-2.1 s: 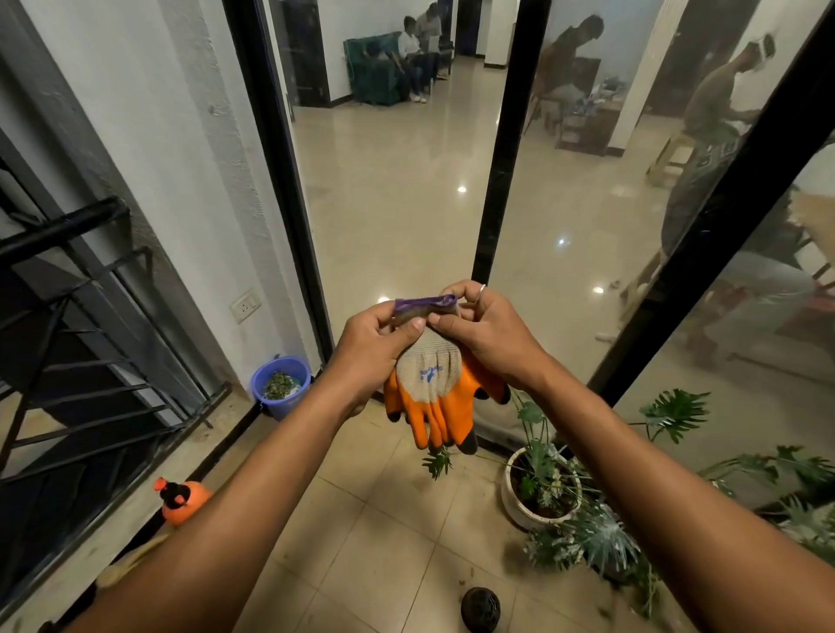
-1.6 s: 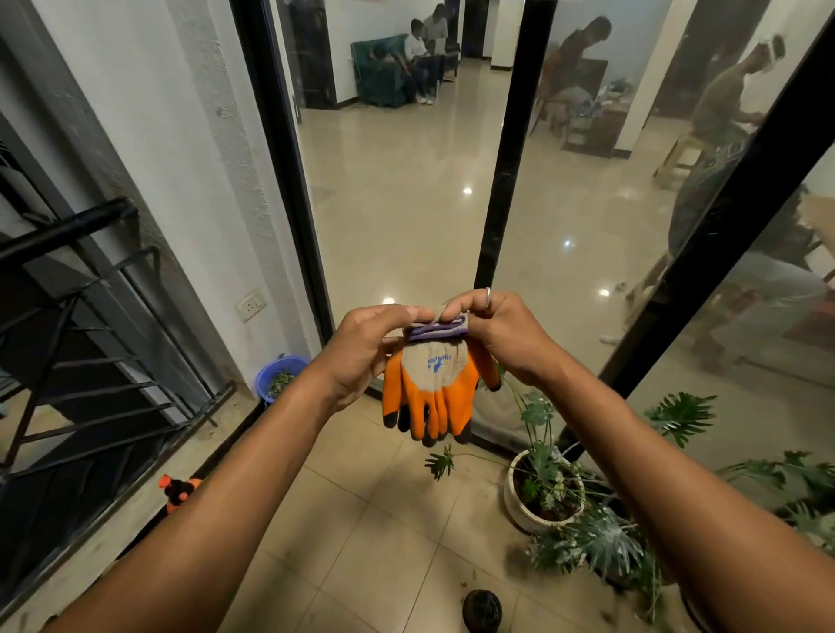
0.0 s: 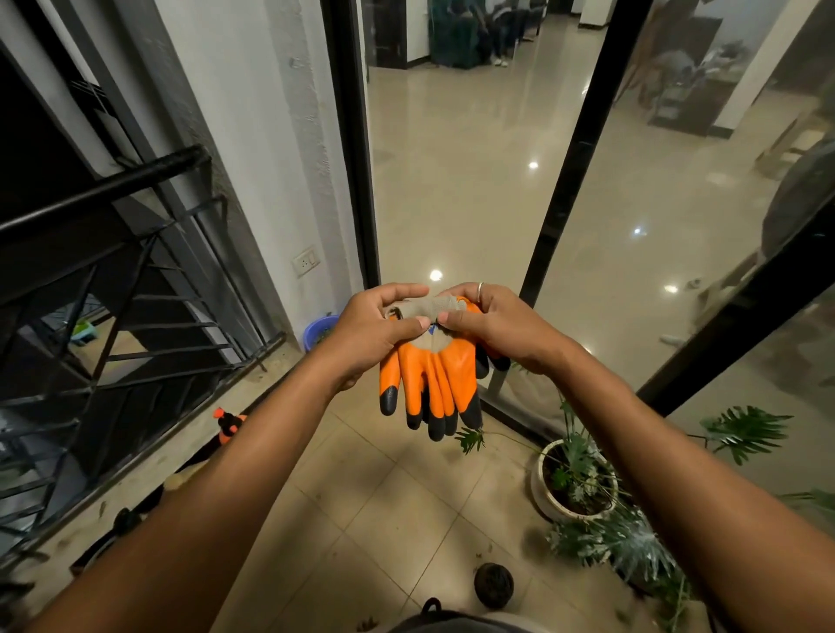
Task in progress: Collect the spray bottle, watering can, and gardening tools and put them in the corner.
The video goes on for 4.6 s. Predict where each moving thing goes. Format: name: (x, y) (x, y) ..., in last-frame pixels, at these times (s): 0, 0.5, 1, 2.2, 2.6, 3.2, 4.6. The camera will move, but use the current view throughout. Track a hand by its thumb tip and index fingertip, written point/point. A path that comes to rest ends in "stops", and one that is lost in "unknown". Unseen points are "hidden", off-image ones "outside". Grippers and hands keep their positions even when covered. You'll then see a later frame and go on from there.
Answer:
orange and black gardening gloves: (433, 363) (422, 363) (420, 361) (327, 360) (258, 370) (178, 395) (108, 403)
left hand: (425, 318)/(426, 291) (420, 308)/(418, 300) (426, 311)/(416, 305) (298, 332)/(315, 333) (235, 373)/(237, 349) (130, 384)/(170, 399) (108, 394)/(112, 387)
right hand: (440, 314)/(436, 300) (436, 322)/(422, 301) (435, 324)/(422, 309) (329, 351)/(313, 332) (233, 349)/(241, 332) (155, 398)/(157, 365) (97, 381)/(94, 386)

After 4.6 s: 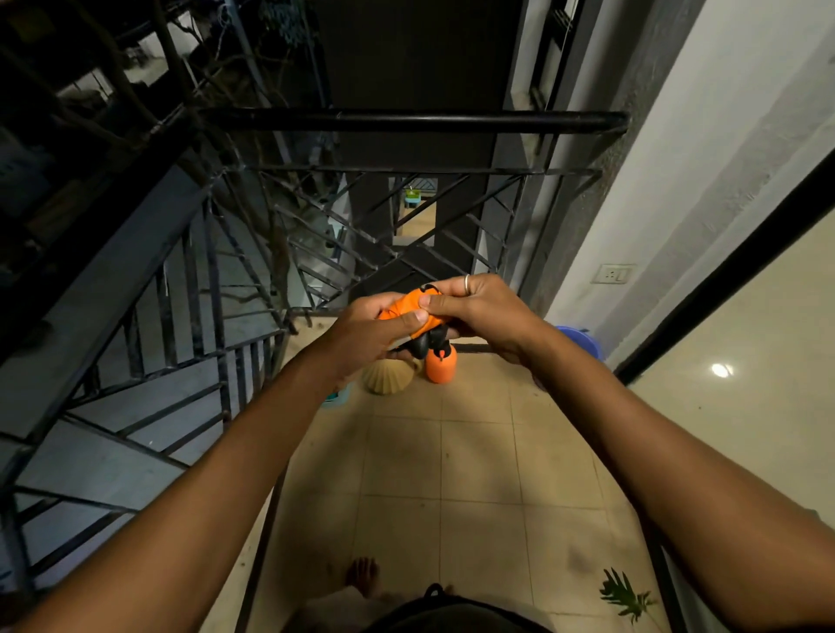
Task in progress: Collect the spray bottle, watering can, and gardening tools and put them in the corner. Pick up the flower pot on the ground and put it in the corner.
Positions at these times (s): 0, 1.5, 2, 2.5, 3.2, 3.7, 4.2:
orange and black gardening gloves: (415, 316) (317, 352) (320, 373) (314, 356) (298, 327) (275, 286) hidden
left hand: (421, 313)/(425, 306) (318, 345)/(317, 348) (322, 371)/(321, 374) (315, 352)/(310, 360) (245, 282)/(246, 297) (181, 334)/(188, 341) (203, 558)/(216, 559)
right hand: (424, 299)/(418, 297) (321, 347)/(321, 346) (320, 364)/(323, 366) (322, 359)/(322, 366) (250, 270)/(251, 279) (164, 314)/(162, 322) (156, 550)/(168, 549)

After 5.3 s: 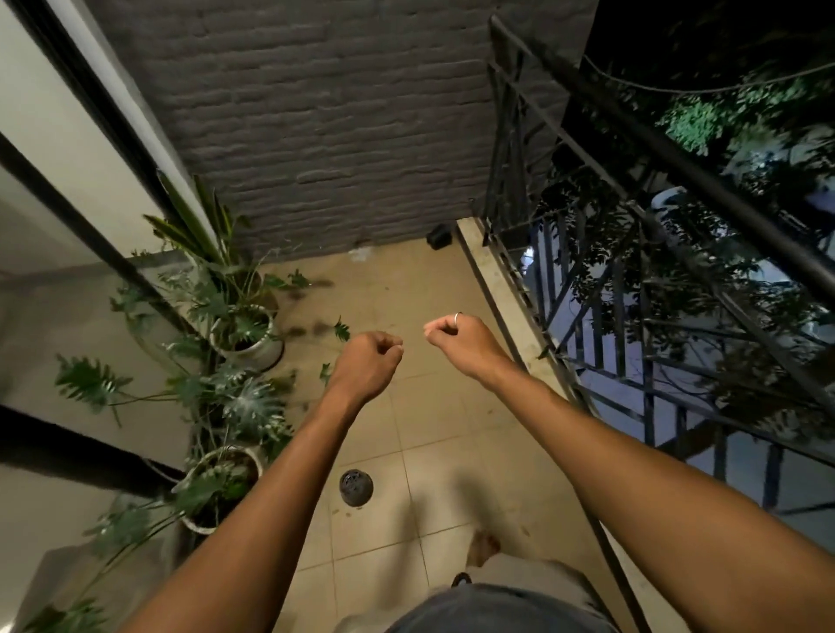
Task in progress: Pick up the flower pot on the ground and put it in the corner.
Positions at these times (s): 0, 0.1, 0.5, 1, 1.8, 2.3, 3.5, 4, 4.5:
small black plastic flower pot: (355, 487) (355, 487) (355, 487) (355, 487) (392, 439) (448, 356) outside outside outside
left hand: (399, 345)/(401, 342) (408, 330)/(409, 327) (393, 320)/(395, 324) (367, 430)/(361, 429) (392, 430)/(376, 416) (430, 356)/(418, 332) outside outside outside
right hand: (429, 331)/(424, 332) (441, 314)/(437, 316) (429, 301)/(423, 307) (384, 381)/(392, 391) (396, 409)/(404, 411) (443, 314)/(449, 324) outside outside outside

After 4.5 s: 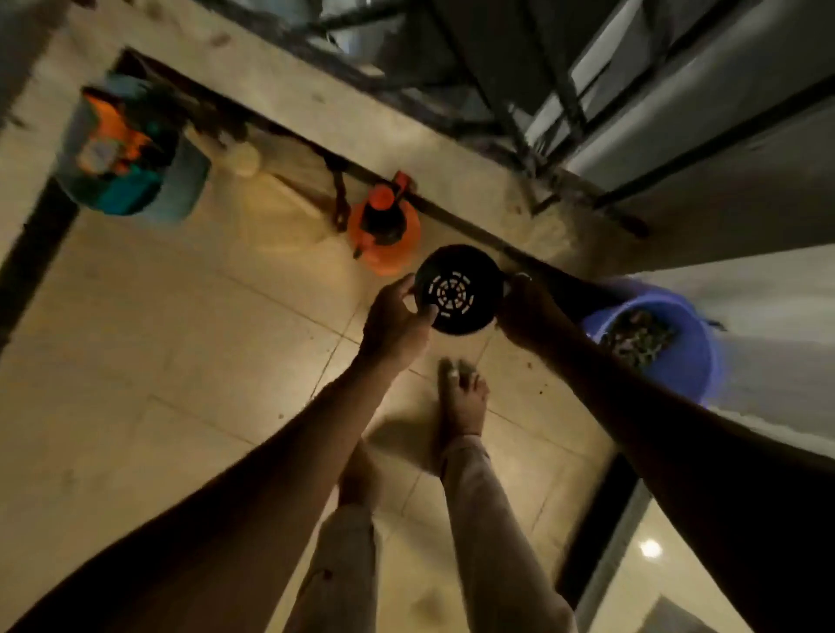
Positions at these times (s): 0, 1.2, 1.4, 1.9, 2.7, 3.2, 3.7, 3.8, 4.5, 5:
small black plastic flower pot: (458, 288) (449, 271) stops
left hand: (441, 304)/(423, 280) (389, 228)/(398, 216) unknown

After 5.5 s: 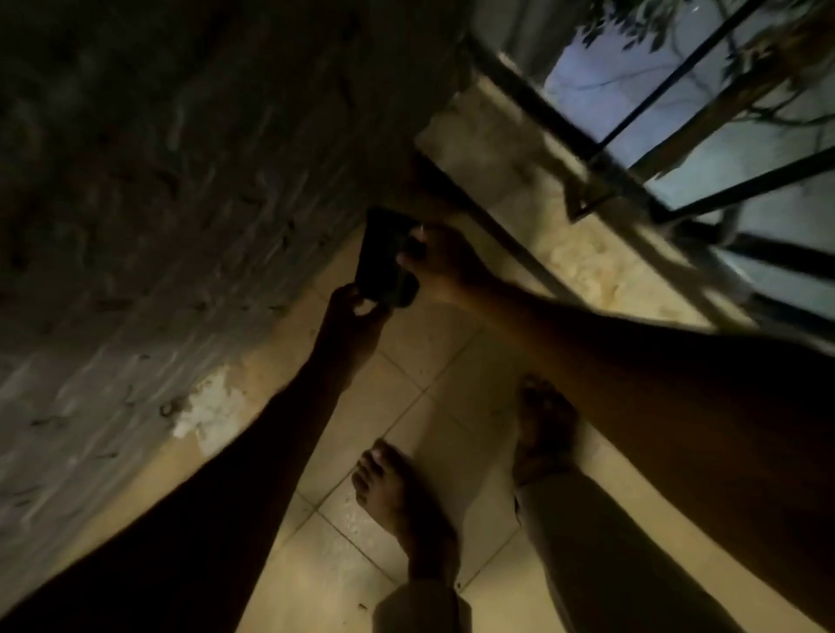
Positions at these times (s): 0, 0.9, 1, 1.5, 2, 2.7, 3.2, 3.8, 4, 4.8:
small black plastic flower pot: (388, 258) hidden hidden hidden hidden hidden hidden hidden hidden outside

